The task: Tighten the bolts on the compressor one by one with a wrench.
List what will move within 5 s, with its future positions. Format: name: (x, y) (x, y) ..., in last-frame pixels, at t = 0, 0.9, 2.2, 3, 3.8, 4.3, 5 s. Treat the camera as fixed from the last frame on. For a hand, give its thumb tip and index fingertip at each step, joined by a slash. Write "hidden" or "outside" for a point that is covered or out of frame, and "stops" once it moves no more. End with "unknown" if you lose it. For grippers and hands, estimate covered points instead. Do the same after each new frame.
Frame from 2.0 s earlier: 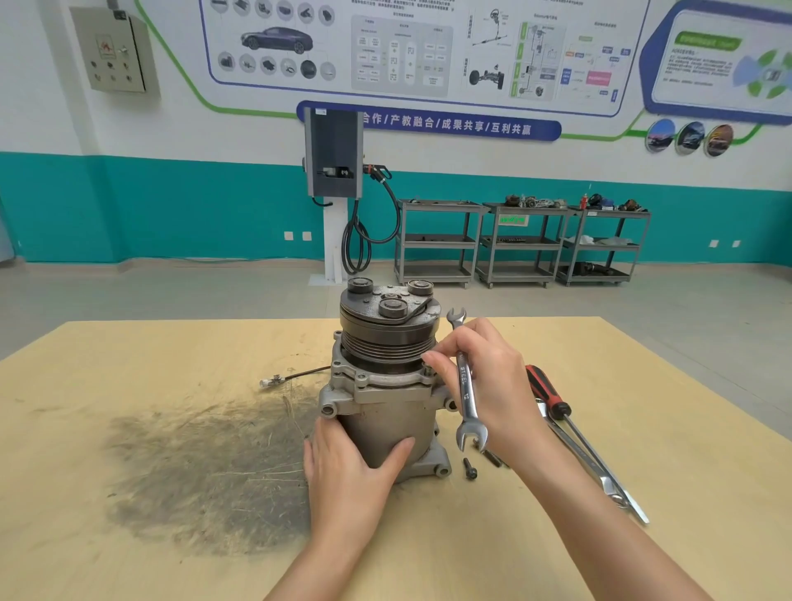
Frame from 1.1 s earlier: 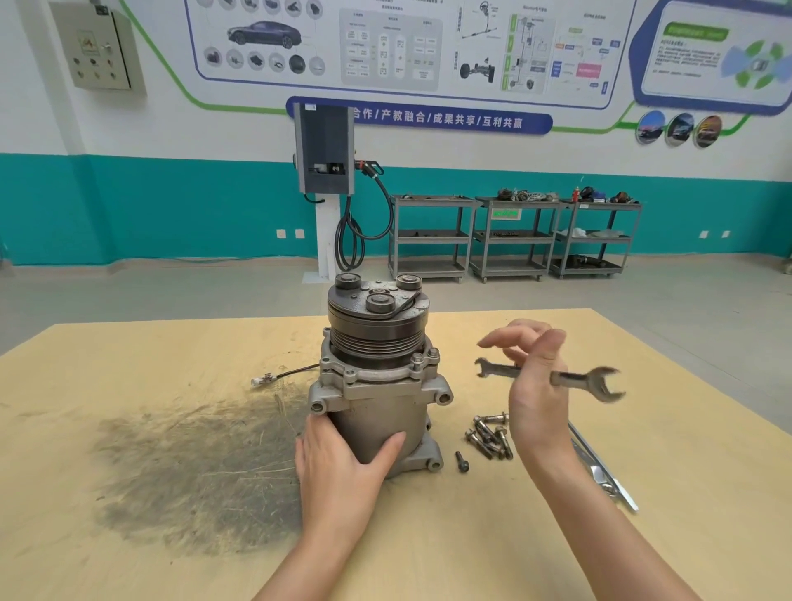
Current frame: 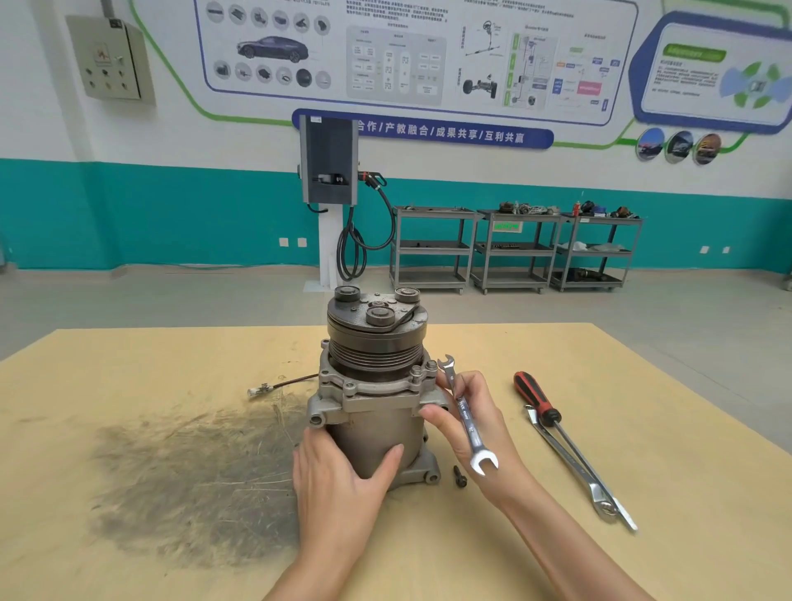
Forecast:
silver open-end wrench: (467, 416) (486, 402) (445, 386) stops
small steel flange bolt: (431, 367) (431, 367) (412, 357) stops
left hand: (398, 450)/(337, 425) (389, 445)/(305, 394) (392, 441)/(321, 397) stops
right hand: (424, 411)/(451, 404) (439, 382)/(434, 372) (403, 366)/(411, 363) (412, 364)/(410, 360) stops

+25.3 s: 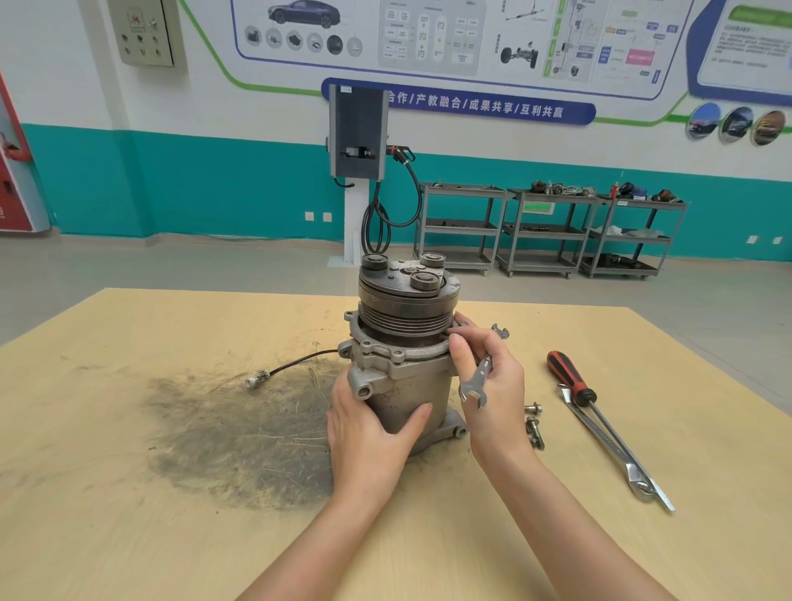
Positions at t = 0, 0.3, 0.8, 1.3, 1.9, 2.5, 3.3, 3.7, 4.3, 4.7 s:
silver open-end wrench: (485, 364) (487, 362) (490, 361) (487, 363) (486, 361) (566, 308) (501, 305) (484, 308) (505, 316) (507, 317)
right hand: (449, 337)/(444, 333) (446, 339)/(448, 337) (448, 336)/(452, 335) (450, 335)/(447, 335) (446, 338)/(448, 337) (567, 266)/(513, 275) (494, 283)/(482, 307) (474, 287)/(471, 310) (492, 298)/(480, 320) (499, 296)/(484, 319)

